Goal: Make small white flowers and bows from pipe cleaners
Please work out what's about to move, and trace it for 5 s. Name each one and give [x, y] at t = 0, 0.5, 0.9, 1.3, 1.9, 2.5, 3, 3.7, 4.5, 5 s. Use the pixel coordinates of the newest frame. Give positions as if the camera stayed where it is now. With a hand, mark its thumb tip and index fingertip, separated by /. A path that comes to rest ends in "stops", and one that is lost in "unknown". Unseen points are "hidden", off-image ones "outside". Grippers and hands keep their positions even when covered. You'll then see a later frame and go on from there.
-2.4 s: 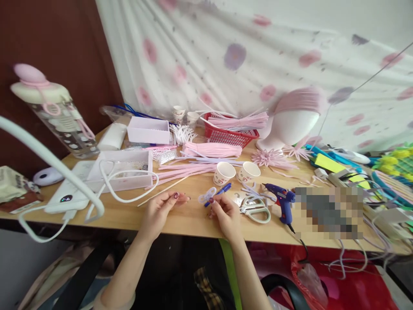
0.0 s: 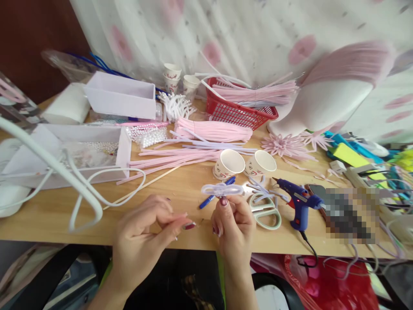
pale lavender pipe cleaner bow: [222, 189] [224, 205] [222, 216] [222, 211] [227, 218] [228, 219] [229, 219] [226, 226] [232, 220] [230, 222]
thin wooden stick: [145, 186] [145, 186] [145, 186] [158, 184] [169, 183] [149, 182] [152, 181] [154, 177] [149, 182] [159, 182]
right hand: [223, 200]/[216, 204] [224, 213]/[220, 216] [224, 221]/[218, 230] [225, 217]/[219, 220] [228, 222]/[223, 228] [230, 227]/[226, 223] [230, 227]/[227, 224] [228, 232]/[223, 231] [234, 225]/[231, 225] [233, 226]/[227, 226]

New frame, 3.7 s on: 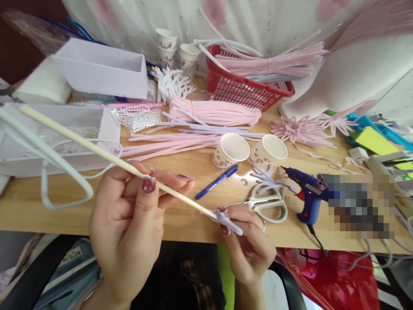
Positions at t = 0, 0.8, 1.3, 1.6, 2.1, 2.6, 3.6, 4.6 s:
pale lavender pipe cleaner bow: [223, 220] [230, 213] [227, 216] [226, 216] [227, 215] [225, 215] [225, 203] [225, 209]
thin wooden stick: [123, 164] [117, 171] [128, 172] [127, 174] [114, 178] [113, 177] [167, 177] [178, 176]
left hand: [153, 174]/[150, 174] [143, 169]/[142, 172] [158, 174]/[152, 175] [164, 180]/[155, 181] [157, 180]/[147, 180] [160, 180]/[150, 183] [173, 166]/[166, 174] [179, 165]/[172, 173]
right hand: [225, 226]/[218, 227] [232, 219]/[228, 220] [231, 220]/[224, 221] [230, 221]/[223, 221] [230, 221]/[224, 222] [229, 220]/[223, 221] [231, 209]/[227, 219] [234, 215]/[231, 224]

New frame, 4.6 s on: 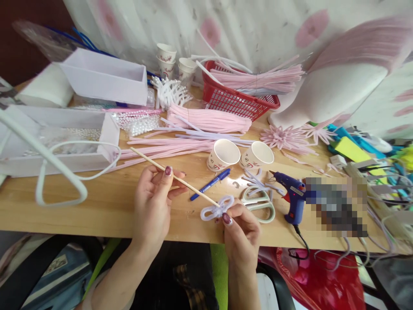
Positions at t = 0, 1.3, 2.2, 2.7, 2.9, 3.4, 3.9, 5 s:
pale lavender pipe cleaner bow: [217, 208] [229, 200] [216, 206] [216, 206] [215, 205] [209, 230] [206, 233] [242, 247]
thin wooden stick: [174, 177] [103, 175] [162, 189] stops
left hand: [176, 166]/[168, 175] [141, 163]/[129, 166] [208, 209]/[207, 207] [208, 208]/[207, 207] [207, 206]/[206, 203] [215, 206]/[214, 210] [205, 208]/[199, 215] [161, 192]/[176, 186]
right hand: [225, 214]/[223, 222] [235, 209]/[230, 212] [223, 210]/[219, 216] [222, 210]/[219, 217] [222, 211]/[220, 220] [217, 232]/[220, 241] [215, 236]/[217, 243] [240, 240]/[230, 243]

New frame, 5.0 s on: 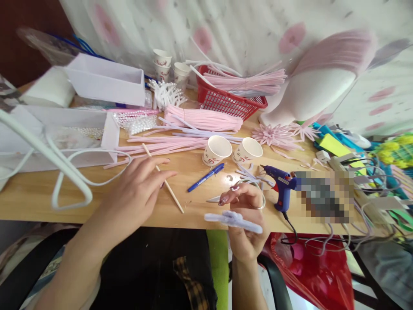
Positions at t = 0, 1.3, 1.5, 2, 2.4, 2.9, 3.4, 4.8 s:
pale lavender pipe cleaner bow: [234, 220] [229, 208] [234, 214] [234, 213] [225, 201] [224, 199] [222, 200] [207, 195]
thin wooden stick: [163, 177] [169, 191] [174, 197] [175, 196] [170, 191] [171, 192] [165, 197] hidden
left hand: [162, 182]/[175, 178] [175, 196]/[203, 200] [175, 201]/[203, 203] [171, 207]/[202, 200] [176, 195]/[201, 195] [171, 195]/[192, 193] [166, 198]/[188, 192] unknown
right hand: [232, 216]/[224, 218] [240, 212]/[235, 217] [240, 214]/[235, 220] [239, 213]/[237, 220] [234, 204]/[231, 208] [232, 203]/[230, 207] [227, 203]/[226, 207] [217, 203]/[209, 201]

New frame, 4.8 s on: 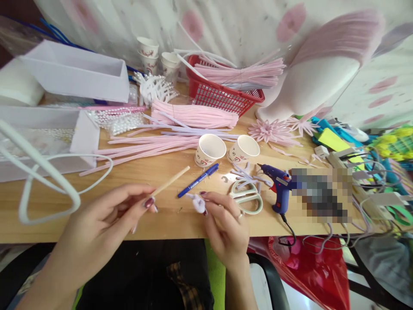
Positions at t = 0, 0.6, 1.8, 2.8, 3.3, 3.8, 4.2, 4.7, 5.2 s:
pale lavender pipe cleaner bow: [197, 202] [208, 224] [186, 209] [190, 199] [189, 205] [188, 204] [187, 204] [188, 205] [193, 202]
thin wooden stick: hidden [108, 179] [108, 179] [113, 196] [115, 193] [114, 192] [116, 192] [122, 192] [128, 195]
right hand: [209, 210]/[199, 210] [221, 208]/[212, 220] [195, 212]/[190, 219] [203, 205]/[201, 222] [204, 209]/[203, 228] [200, 212]/[197, 227] [198, 212]/[199, 229] [204, 207]/[196, 222] [208, 204]/[196, 210]

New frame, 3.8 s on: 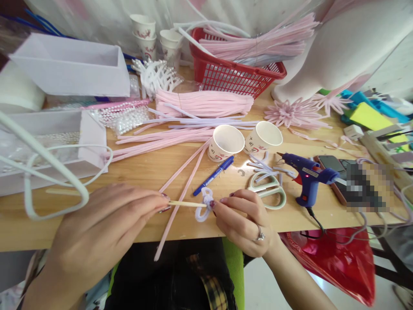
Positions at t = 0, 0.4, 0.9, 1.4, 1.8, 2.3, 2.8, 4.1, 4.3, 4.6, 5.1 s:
pale lavender pipe cleaner bow: [205, 205] [205, 205] [207, 207] [212, 204] [214, 203] [234, 208] [222, 208] [224, 178] [217, 185] [219, 194] [212, 186]
thin wooden stick: [128, 199] [130, 199] [137, 198] [143, 200] [140, 199] [110, 187] [118, 183] stops
left hand: [146, 204]/[163, 203] [147, 202]/[163, 201] [159, 199]/[168, 201] [161, 198]/[171, 201] [162, 196]/[172, 200] [143, 172]/[146, 174] [200, 208]/[217, 201] unknown
right hand: [220, 214]/[217, 229] [218, 214]/[219, 231] [224, 209]/[217, 225] [228, 205]/[217, 214] [230, 204]/[221, 215] [240, 205]/[242, 209] [226, 203]/[229, 208] [239, 182]/[238, 187] [242, 183]/[240, 186] [249, 198]/[245, 202] [229, 188]/[227, 184]

